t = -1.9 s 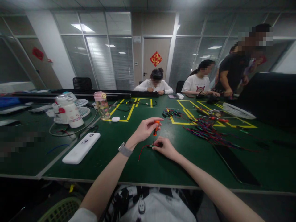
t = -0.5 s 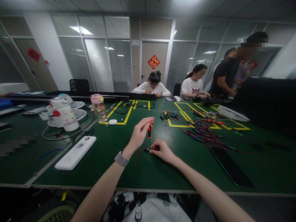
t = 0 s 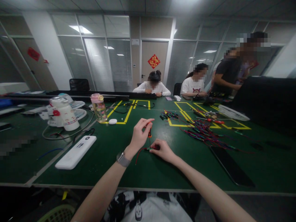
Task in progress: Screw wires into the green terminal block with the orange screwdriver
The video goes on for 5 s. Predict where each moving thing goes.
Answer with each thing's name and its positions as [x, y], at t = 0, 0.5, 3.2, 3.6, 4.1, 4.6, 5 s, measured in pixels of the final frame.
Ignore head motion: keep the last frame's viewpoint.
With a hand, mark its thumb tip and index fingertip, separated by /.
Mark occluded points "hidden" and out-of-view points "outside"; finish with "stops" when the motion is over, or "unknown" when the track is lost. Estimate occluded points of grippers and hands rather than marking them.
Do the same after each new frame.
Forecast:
left hand: [152, 124]/[155, 120] [156, 127]/[156, 124] [161, 132]/[161, 131] [163, 127]/[155, 128] [161, 123]/[153, 127] [162, 124]/[150, 129] [153, 133]/[155, 119]
right hand: [151, 151]/[151, 150] [151, 151]/[150, 150] [151, 150]/[153, 150] [151, 150]/[151, 151] [149, 148]/[150, 147] [150, 140]/[152, 143] [150, 140]/[151, 143]

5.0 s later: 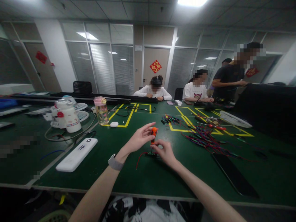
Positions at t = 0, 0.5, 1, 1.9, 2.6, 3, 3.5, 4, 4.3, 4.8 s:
left hand: [155, 137]/[157, 124] [155, 136]/[158, 125] [154, 135]/[155, 127] [155, 132]/[158, 127] [155, 131]/[158, 128] [158, 133]/[158, 130] [153, 130]/[156, 127] stops
right hand: [151, 145]/[152, 148] [152, 145]/[152, 148] [150, 144]/[152, 139] [150, 141]/[153, 141] [150, 143]/[150, 143] [149, 141]/[150, 140] [149, 141]/[150, 140] [150, 140]/[151, 140] [149, 140]/[148, 138] [149, 142]/[150, 140]

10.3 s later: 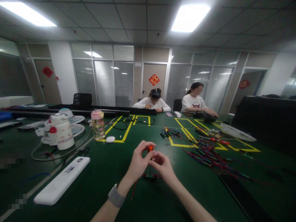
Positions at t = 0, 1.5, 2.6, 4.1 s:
right hand: [146, 161]/[150, 158] [149, 166]/[149, 161] [152, 179]/[152, 177] [152, 179]/[151, 176]

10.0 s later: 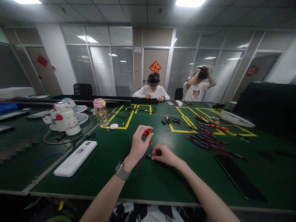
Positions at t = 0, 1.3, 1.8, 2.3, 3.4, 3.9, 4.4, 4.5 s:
left hand: [152, 133]/[153, 130] [154, 135]/[153, 130] [148, 130]/[151, 123] [153, 133]/[155, 126] [152, 133]/[156, 126] [153, 135]/[157, 128] [151, 133]/[155, 128] [152, 133]/[154, 129]

